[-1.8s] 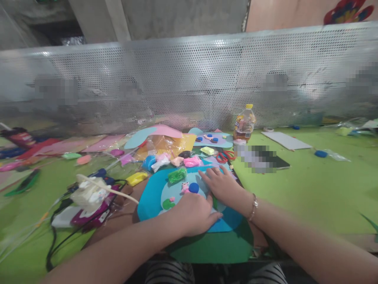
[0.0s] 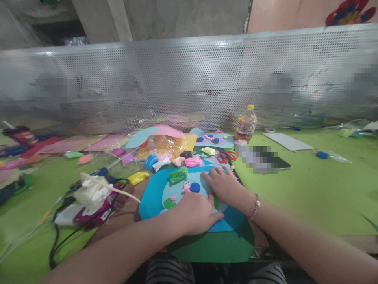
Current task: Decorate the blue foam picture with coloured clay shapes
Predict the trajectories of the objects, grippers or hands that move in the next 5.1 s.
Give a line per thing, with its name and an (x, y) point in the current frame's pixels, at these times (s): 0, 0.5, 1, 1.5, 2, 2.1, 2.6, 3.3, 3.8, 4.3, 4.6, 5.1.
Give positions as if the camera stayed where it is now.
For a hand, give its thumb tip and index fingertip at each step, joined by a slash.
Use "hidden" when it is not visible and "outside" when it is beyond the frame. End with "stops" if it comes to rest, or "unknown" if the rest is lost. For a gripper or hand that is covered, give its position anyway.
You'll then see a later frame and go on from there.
left hand: (222, 216)/(211, 198) (223, 216)/(212, 197) (222, 216)/(211, 200) (223, 216)/(211, 199) (222, 216)/(211, 199) (223, 216)/(211, 200) (222, 216)/(212, 199) (222, 216)/(212, 198) (222, 216)/(211, 201) (223, 215)/(211, 199) (221, 212)/(213, 192) (222, 215)/(208, 211)
right hand: (212, 187)/(203, 173) (212, 185)/(203, 173) (212, 186)/(203, 174) (213, 185)/(204, 174) (212, 185)/(203, 174) (212, 185)/(204, 174) (212, 186)/(203, 174) (214, 184)/(205, 172) (212, 186)/(203, 174) (212, 184)/(203, 172) (215, 175)/(209, 165) (208, 178)/(201, 166)

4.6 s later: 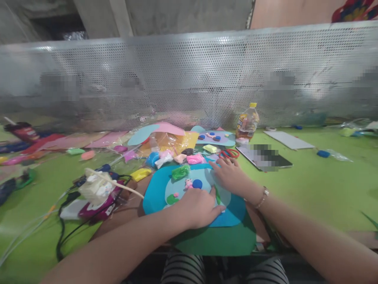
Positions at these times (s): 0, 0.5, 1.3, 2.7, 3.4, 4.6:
left hand: (223, 207)/(214, 188) (224, 210)/(210, 207) (228, 215)/(214, 193) (226, 208)/(211, 201) (225, 211)/(213, 189) (225, 211)/(214, 190)
right hand: (217, 172)/(210, 162) (210, 175)/(203, 163) (215, 169)/(209, 159) (213, 179)/(203, 166) (218, 180)/(207, 167) (214, 185)/(203, 169)

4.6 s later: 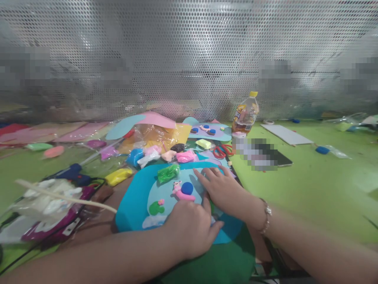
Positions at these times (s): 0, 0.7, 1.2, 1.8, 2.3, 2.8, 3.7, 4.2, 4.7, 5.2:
thin green clay strip: (213, 205) (213, 205) (213, 201) (211, 199) (211, 198) (210, 196) (210, 200) (211, 204) (212, 205) (211, 202)
left hand: (219, 222)/(207, 194) (219, 220)/(207, 194) (218, 229)/(210, 202) (220, 228)/(210, 202) (220, 229)/(210, 202) (218, 220)/(206, 191) (218, 220)/(204, 193) (223, 225)/(205, 207) (223, 229)/(205, 205) (223, 233)/(203, 203)
right hand: (207, 188)/(195, 171) (208, 187)/(195, 170) (207, 181)/(194, 167) (208, 178)/(195, 168) (208, 178)/(195, 168) (210, 179)/(199, 166) (209, 185)/(197, 170) (205, 190)/(190, 173) (205, 193)/(192, 174) (210, 192)/(195, 175)

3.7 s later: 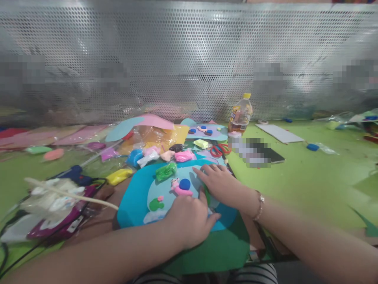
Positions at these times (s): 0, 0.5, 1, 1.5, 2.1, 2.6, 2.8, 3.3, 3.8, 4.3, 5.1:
thin green clay strip: (207, 196) (209, 200) (210, 201) (208, 198) hidden hidden hidden hidden (206, 193) (205, 189) (206, 194)
left hand: (216, 214)/(202, 190) (220, 219)/(203, 203) (220, 223)/(203, 201) (220, 226)/(201, 199) (220, 227)/(203, 215) (218, 227)/(205, 214) (219, 229)/(205, 212) (220, 229)/(205, 212) (219, 226)/(204, 203) (218, 223)/(205, 197) (219, 217)/(203, 191)
right hand: (207, 182)/(194, 169) (203, 187)/(188, 172) (203, 190)/(190, 172) (207, 189)/(192, 173) (203, 191)/(188, 171) (203, 196)/(190, 174) (205, 195)/(191, 174) (205, 196)/(190, 175) (212, 186)/(194, 167) (210, 175)/(197, 167) (210, 183)/(194, 170)

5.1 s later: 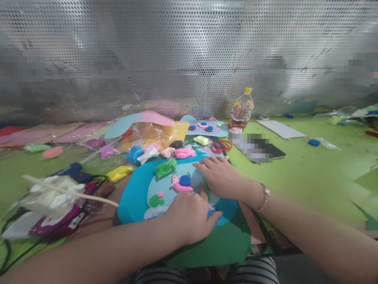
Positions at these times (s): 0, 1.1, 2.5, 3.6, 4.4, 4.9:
left hand: (220, 213)/(203, 187) (219, 212)/(204, 186) (218, 213)/(204, 186) (216, 218)/(207, 207) (217, 218)/(210, 201) (218, 219)/(208, 216)
right hand: (211, 179)/(195, 166) (212, 179)/(197, 165) (212, 174)/(200, 164) (211, 181)/(213, 186) (214, 182)/(211, 185) (216, 190)/(211, 188)

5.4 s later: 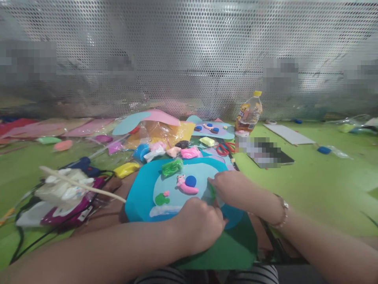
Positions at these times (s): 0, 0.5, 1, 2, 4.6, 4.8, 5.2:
left hand: (223, 221)/(212, 216) (222, 218)/(211, 201) (221, 217)/(211, 205) (220, 218)/(210, 189) (214, 215)/(214, 188) stops
right hand: (218, 186)/(220, 190) (222, 187)/(221, 192) (220, 184)/(220, 190) (223, 200)/(218, 200) unknown

